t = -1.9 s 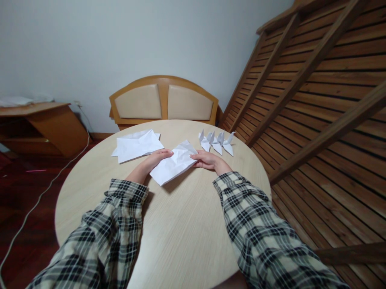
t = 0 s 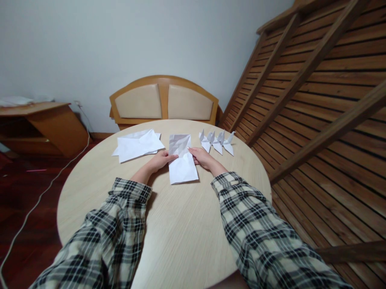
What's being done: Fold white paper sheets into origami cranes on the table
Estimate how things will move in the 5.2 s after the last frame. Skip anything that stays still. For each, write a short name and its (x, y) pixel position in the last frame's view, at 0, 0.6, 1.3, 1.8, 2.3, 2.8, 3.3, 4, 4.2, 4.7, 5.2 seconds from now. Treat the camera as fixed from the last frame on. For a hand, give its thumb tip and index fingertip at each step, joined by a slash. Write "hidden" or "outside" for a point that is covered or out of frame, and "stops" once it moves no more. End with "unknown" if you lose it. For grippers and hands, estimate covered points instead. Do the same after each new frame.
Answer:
white origami paper sheet: (182, 161) (183, 158) (168, 145) (171, 147) (173, 148) (171, 147) (171, 146) (169, 143) (169, 142) (171, 140) (172, 140)
left hand: (178, 157)/(179, 159) (178, 158)/(177, 159) (167, 148)/(169, 147) (168, 149)/(170, 147) (171, 151)/(171, 148) (171, 151)/(169, 148) (173, 154)/(171, 153) (171, 153)/(168, 150) (171, 151)/(169, 150) (171, 149)/(172, 151) (171, 148)/(173, 152)
right hand: (185, 150)/(186, 155) (185, 151)/(185, 156) (189, 155)/(186, 147) (193, 153)/(191, 142) (191, 156)/(188, 148) (189, 158)/(185, 153) (189, 156)/(186, 151) (187, 159)/(182, 154) (187, 156)/(184, 153) (189, 149)/(187, 151) (189, 150)/(193, 149)

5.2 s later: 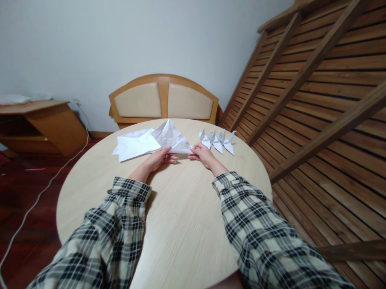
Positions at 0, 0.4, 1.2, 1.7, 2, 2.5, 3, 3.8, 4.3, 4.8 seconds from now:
white origami paper sheet: (172, 139) (172, 140) (172, 142) (176, 147) (177, 147) (180, 149) (182, 146) (183, 145) (179, 143) (178, 142)
left hand: (171, 147)/(173, 151) (175, 150)/(174, 151) (174, 152)/(174, 153) (177, 156)/(176, 155) (178, 158)/(177, 156) (178, 155)/(177, 158) (178, 153)/(175, 159) (177, 152)/(175, 157) (174, 148)/(172, 152) (175, 151)/(173, 153)
right hand: (189, 149)/(193, 149) (188, 149)/(193, 149) (188, 153)/(187, 148) (185, 156)/(185, 154) (185, 154)/(186, 156) (186, 150)/(189, 154) (189, 147)/(190, 151) (189, 147)/(190, 151) (185, 156)/(184, 153) (185, 154)/(184, 153)

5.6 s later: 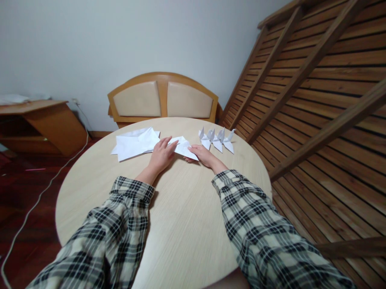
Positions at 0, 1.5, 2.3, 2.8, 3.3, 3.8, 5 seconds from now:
white origami paper sheet: (183, 148) (171, 141) (175, 145) (174, 144) (174, 141) (176, 140) (183, 147)
left hand: (172, 153)/(178, 142) (172, 150)/(171, 140) (173, 152)/(173, 146) (175, 152)/(175, 145) (173, 150)/(175, 144) (174, 144)/(177, 145) (179, 152)/(179, 154)
right hand: (186, 148)/(185, 152) (189, 150)/(189, 146) (190, 154)/(185, 143) (190, 155)/(184, 150) (187, 149)/(186, 151) (187, 148)/(188, 150) (186, 153)/(188, 153)

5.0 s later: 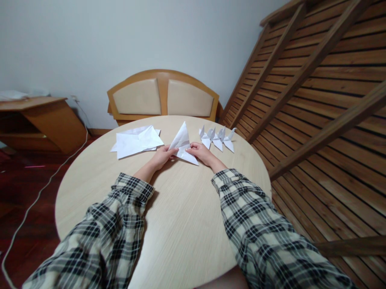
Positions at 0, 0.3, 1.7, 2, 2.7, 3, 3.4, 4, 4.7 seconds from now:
left hand: (179, 150)/(178, 152) (180, 153)/(180, 154) (179, 147)/(180, 153) (176, 145)/(176, 149) (172, 144)/(173, 147) (173, 144)/(173, 147) (174, 143)/(174, 147) stops
right hand: (186, 151)/(187, 151) (185, 150)/(187, 151) (190, 141)/(191, 146) (190, 140)/(189, 146) (190, 141)/(189, 148) (189, 141)/(190, 148) (190, 146)/(189, 143) (183, 152)/(182, 149) (184, 151)/(184, 149)

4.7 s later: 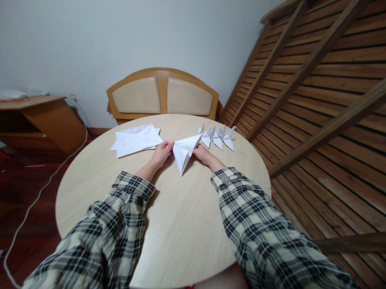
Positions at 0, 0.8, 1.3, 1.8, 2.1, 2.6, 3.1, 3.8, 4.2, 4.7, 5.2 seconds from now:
white origami paper sheet: (185, 151) (188, 147) (186, 145) (183, 144) (179, 144) (175, 145) (179, 148) (181, 156) (181, 156) (176, 154) (176, 156)
left hand: (176, 142)/(173, 148) (179, 144)/(179, 139) (186, 157)/(185, 141) (176, 151)/(182, 143) (173, 144)/(175, 145) (170, 143)/(172, 143) (166, 141)/(171, 138) (175, 142)/(171, 150) (174, 143)/(171, 150) (168, 141)/(168, 146) (169, 140)/(169, 145)
right hand: (184, 150)/(183, 148) (189, 146)/(186, 143) (183, 144)/(184, 142) (185, 144)/(183, 145) (186, 149)/(183, 134) (186, 148)/(178, 136) (188, 146)/(180, 142) (186, 150)/(182, 150) (186, 150)/(181, 151) (188, 150)/(180, 148) (182, 143)/(180, 146)

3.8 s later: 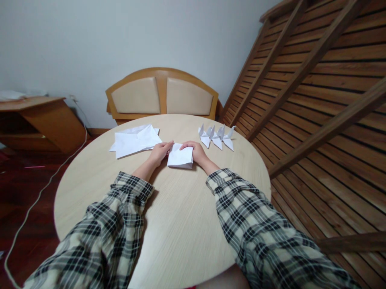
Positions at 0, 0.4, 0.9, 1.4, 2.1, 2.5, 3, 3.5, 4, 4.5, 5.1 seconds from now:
white origami paper sheet: (180, 156) (180, 156) (176, 154) (175, 156) (176, 157) (178, 153) (179, 149) (179, 144) (174, 143) stops
left hand: (175, 142)/(171, 150) (174, 143)/(170, 151) (168, 141)/(168, 147) (168, 141)/(168, 145) (170, 141)/(170, 146) (170, 141)/(168, 149) (169, 141)/(167, 148) (165, 140)/(165, 148) (160, 138)/(162, 146) (175, 143)/(171, 151) (174, 144)/(174, 146)
right hand: (186, 150)/(181, 150) (186, 150)/(180, 151) (188, 150)/(180, 148) (181, 143)/(179, 146) (179, 147)/(182, 152) (183, 144)/(184, 149) (186, 140)/(188, 146) (189, 138)/(190, 145) (184, 141)/(186, 147) (185, 141)/(187, 146) (181, 144)/(186, 149)

